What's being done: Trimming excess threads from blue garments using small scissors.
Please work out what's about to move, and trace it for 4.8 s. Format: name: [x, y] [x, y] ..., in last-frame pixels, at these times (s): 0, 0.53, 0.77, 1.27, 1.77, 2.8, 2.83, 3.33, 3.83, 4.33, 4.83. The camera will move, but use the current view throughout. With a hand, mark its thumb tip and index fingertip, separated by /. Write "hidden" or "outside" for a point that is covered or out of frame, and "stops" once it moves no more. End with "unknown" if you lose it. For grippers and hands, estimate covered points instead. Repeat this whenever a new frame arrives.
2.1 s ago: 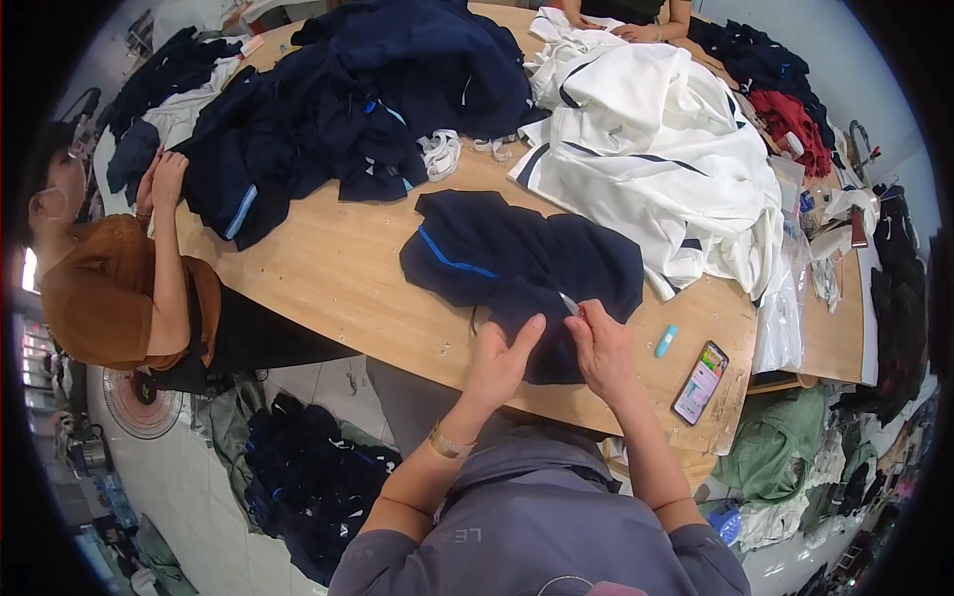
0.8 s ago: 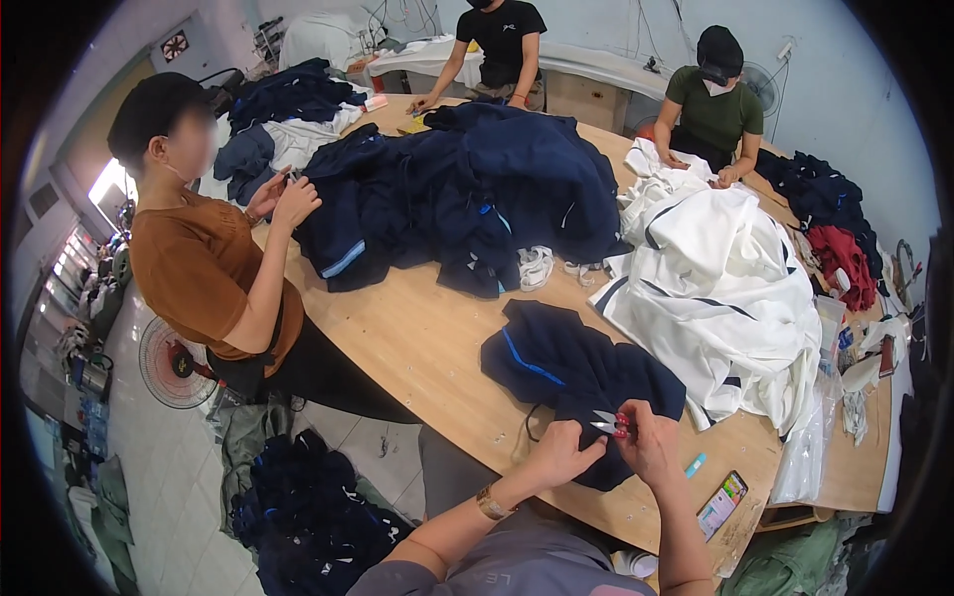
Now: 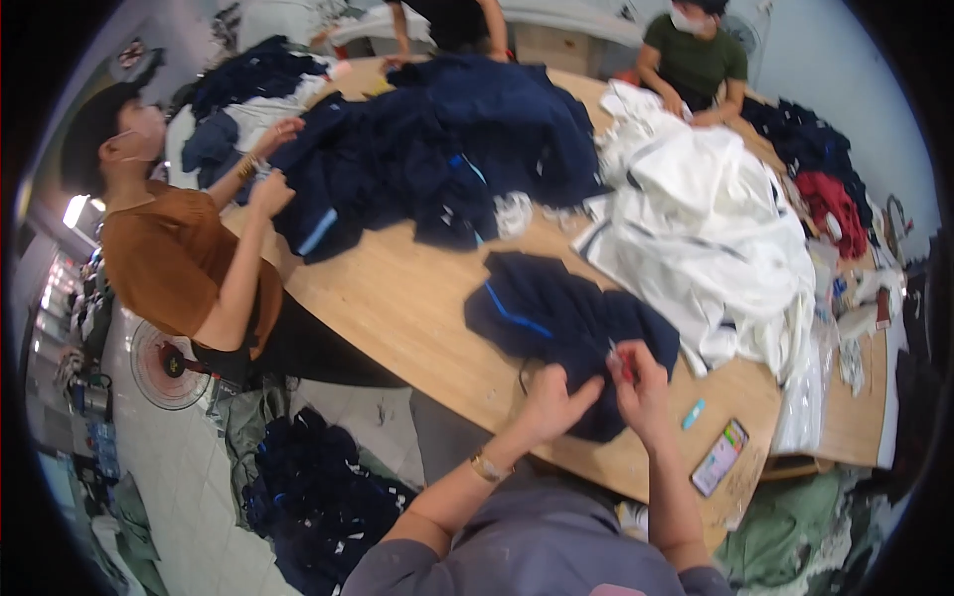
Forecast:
red-handled thread snips: [620, 365] [624, 364] [610, 366] [619, 363] [604, 366] [600, 367] [601, 367] [603, 367] [641, 357] [645, 365] [655, 373]
left hand: [598, 378]/[595, 366] [587, 367]/[590, 360] [585, 367]/[589, 358] [590, 369]/[591, 361] [588, 371]/[590, 369] [563, 351]/[549, 362] [564, 351]/[547, 364] [570, 361]/[559, 366] [498, 349]/[512, 343] [502, 344]/[524, 334] [537, 379]/[553, 389]
right hand: [618, 368]/[616, 356] [615, 373]/[626, 372] [600, 379]/[617, 374] [610, 371]/[623, 374] [597, 379]/[613, 375] [591, 378]/[609, 370] [591, 378]/[610, 370] [592, 376]/[611, 374] [633, 362]/[637, 370] [642, 369]/[628, 382] [655, 377]/[634, 389]

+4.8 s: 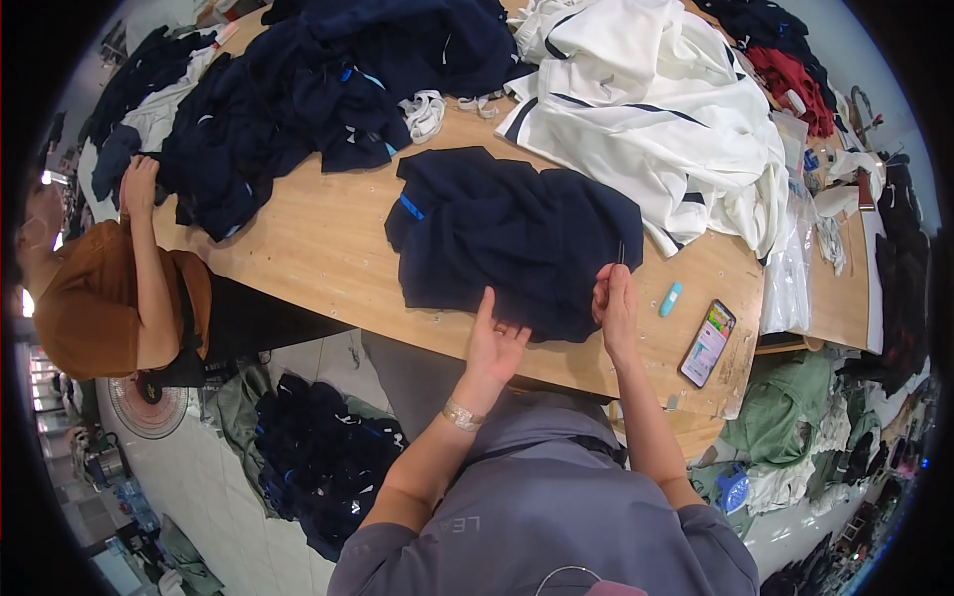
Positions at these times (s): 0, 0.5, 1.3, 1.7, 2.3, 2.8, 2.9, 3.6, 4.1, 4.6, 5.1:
navy garment with blue stripes: [514, 246] [514, 241] [494, 233] [499, 230] [485, 225] [485, 221] [480, 224] [461, 225] [453, 239] [488, 216] [488, 216]
red-handled thread snips: [620, 261] [657, 262] [615, 263] [578, 256] [568, 272] [567, 258] [571, 252] [545, 236] [526, 242] [554, 231] [535, 245]
left hand: [487, 289]/[510, 295] [353, 252]/[411, 205] [447, 243]/[491, 245] [493, 258]/[500, 235] [534, 281]/[521, 242] [540, 258]/[549, 271] [535, 245]/[533, 276] [506, 234]/[522, 252] [465, 223]/[479, 234] [462, 216]/[486, 234] [461, 227]/[497, 224]
right hand: [621, 266]/[600, 282] [658, 267]/[631, 277] [614, 265]/[595, 280] [571, 267]/[568, 278] [548, 270]/[550, 264] [553, 260]/[561, 266] [557, 252]/[563, 257] [527, 235]/[536, 232] [501, 235]/[502, 239] [543, 249]/[550, 249] [524, 258]/[547, 246]

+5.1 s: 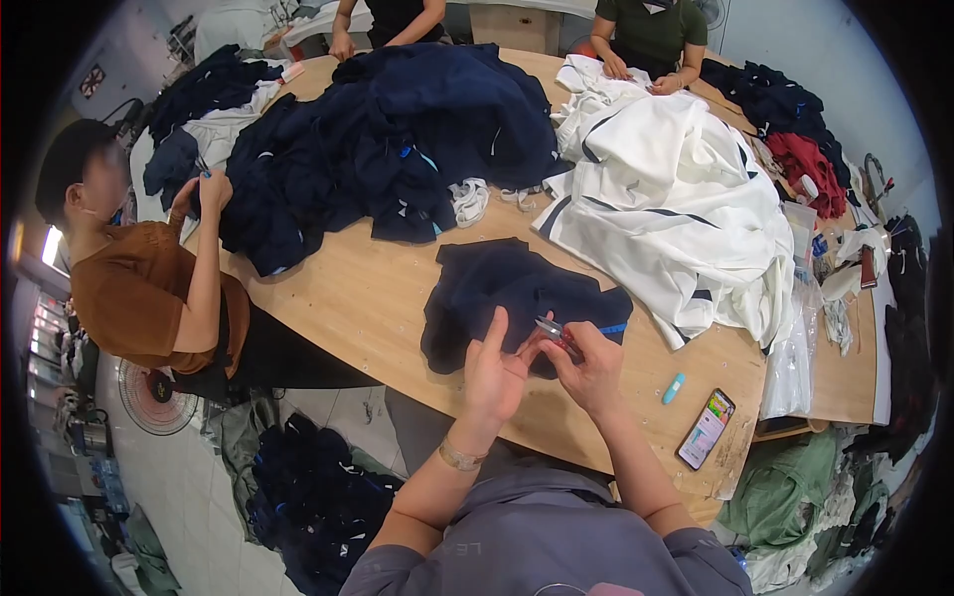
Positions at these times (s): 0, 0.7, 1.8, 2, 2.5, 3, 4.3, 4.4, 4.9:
navy garment with blue stripes: [517, 301] [517, 301] [517, 301] [517, 301] [517, 301] [510, 314] [518, 325] stops
red-handled thread snips: [556, 332] [561, 333] [574, 326] [583, 334] [567, 354] [597, 336] [558, 344] stops
left hand: [496, 311]/[526, 311] [500, 311]/[530, 311] [503, 316]/[532, 310] [506, 321]/[536, 318] [503, 309]/[520, 326] [449, 326]/[447, 326] [525, 300]/[537, 305] stops
right hand: [545, 343]/[566, 334] [548, 344]/[568, 335] [555, 342]/[574, 337] [554, 334]/[567, 317] [557, 356]/[562, 345] [576, 335]/[584, 315] [544, 353]/[565, 352] stops

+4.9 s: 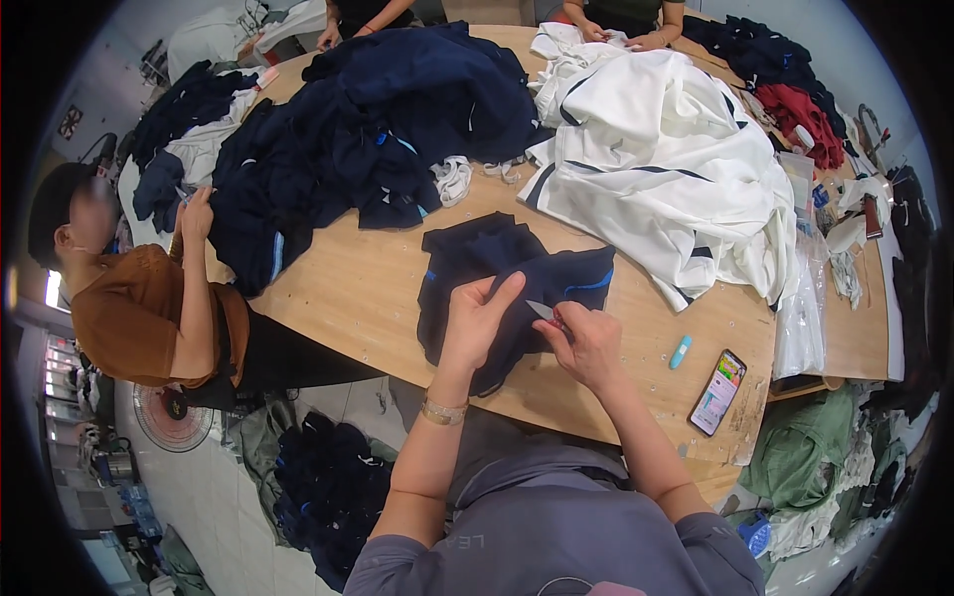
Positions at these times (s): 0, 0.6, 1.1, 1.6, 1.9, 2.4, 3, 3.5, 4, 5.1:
navy garment with blue stripes: [508, 298] [508, 302] [501, 302] [502, 312] [500, 310] [498, 310] [505, 312] [498, 315] stops
red-handled thread snips: [549, 314] [606, 292] [581, 315] [556, 334] [551, 342] [542, 335] [610, 299] [595, 265] [545, 386] [589, 303]
left hand: [518, 278]/[527, 284] [462, 273]/[477, 279] [505, 311]/[482, 300] [489, 270]/[506, 291] [495, 269]/[496, 300] [499, 267]/[496, 301] [514, 363]/[491, 358] [553, 295]/[542, 286] [447, 334]/[450, 327] [528, 275]/[532, 282]
right hand: [536, 327]/[560, 322] [581, 290]/[579, 291] [558, 316]/[558, 313] [534, 333]/[539, 315] [526, 341]/[532, 331] [530, 351]/[557, 343] [589, 307]/[597, 317] [574, 280]/[593, 275] [555, 392]/[558, 383] [579, 315]/[593, 325]

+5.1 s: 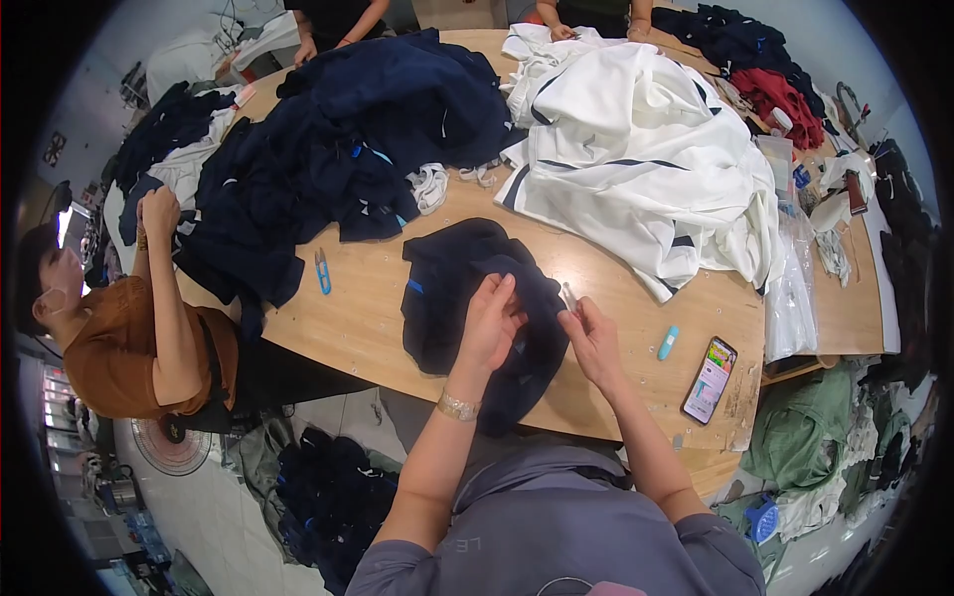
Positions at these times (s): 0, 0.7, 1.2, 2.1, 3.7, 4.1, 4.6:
red-handled thread snips: [571, 301] [565, 310] [566, 314] [553, 313] [553, 314] [558, 312] [550, 313]
left hand: [507, 277]/[512, 284] [513, 295]/[517, 299] [495, 290]/[498, 293] [493, 293]/[499, 296] [490, 292]/[499, 295] [487, 290]/[494, 296] [485, 290]/[489, 297]
right hand: [561, 313]/[576, 322] [539, 309]/[547, 295] [548, 322]/[563, 324] [537, 326]/[564, 327] stops

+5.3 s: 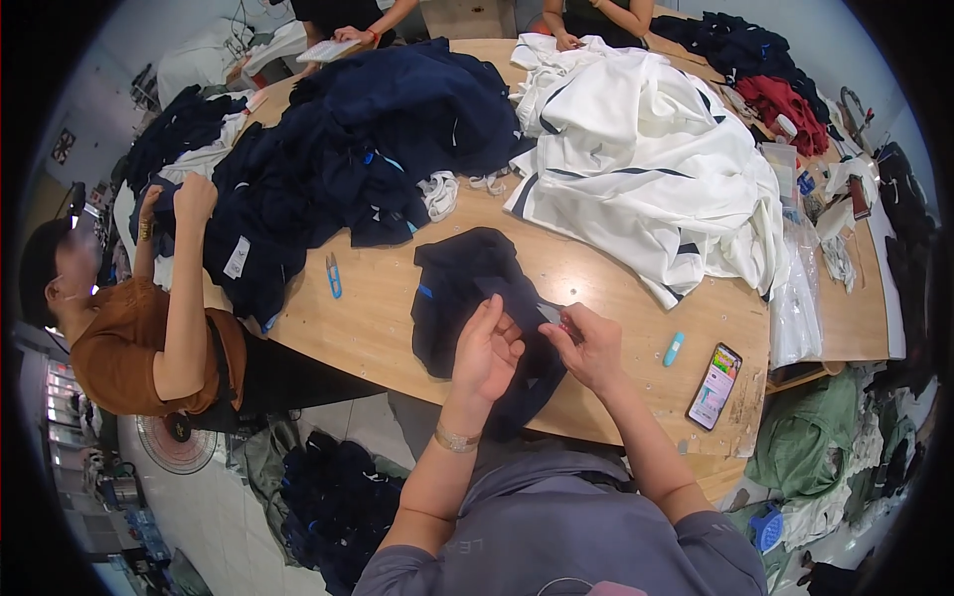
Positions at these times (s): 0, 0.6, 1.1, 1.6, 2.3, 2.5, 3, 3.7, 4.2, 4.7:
navy garment with blue stripes: [487, 328] [486, 328] [485, 325] [476, 324] [459, 320] [459, 322] [467, 326] [521, 335] stops
red-handled thread snips: [556, 317] [563, 312] [556, 313] [573, 326] [552, 309] [550, 301] [571, 297] [603, 303] [645, 305] [604, 330]
left hand: [492, 298]/[496, 305] [499, 298]/[500, 311] [500, 297]/[504, 304] [528, 314]/[530, 326] [527, 336]/[524, 307] [517, 330]/[515, 315] [512, 323]/[510, 312] [526, 314]/[527, 315] [559, 302]/[563, 310] [560, 292]/[565, 301]
right hand: [539, 331]/[566, 325] [544, 323]/[569, 320] [539, 325]/[565, 320] [539, 334]/[568, 318] [541, 322]/[553, 316] [535, 317]/[549, 310] [553, 304]/[575, 303] [575, 311]/[591, 313] [611, 307]/[631, 317] [593, 341]/[616, 342]

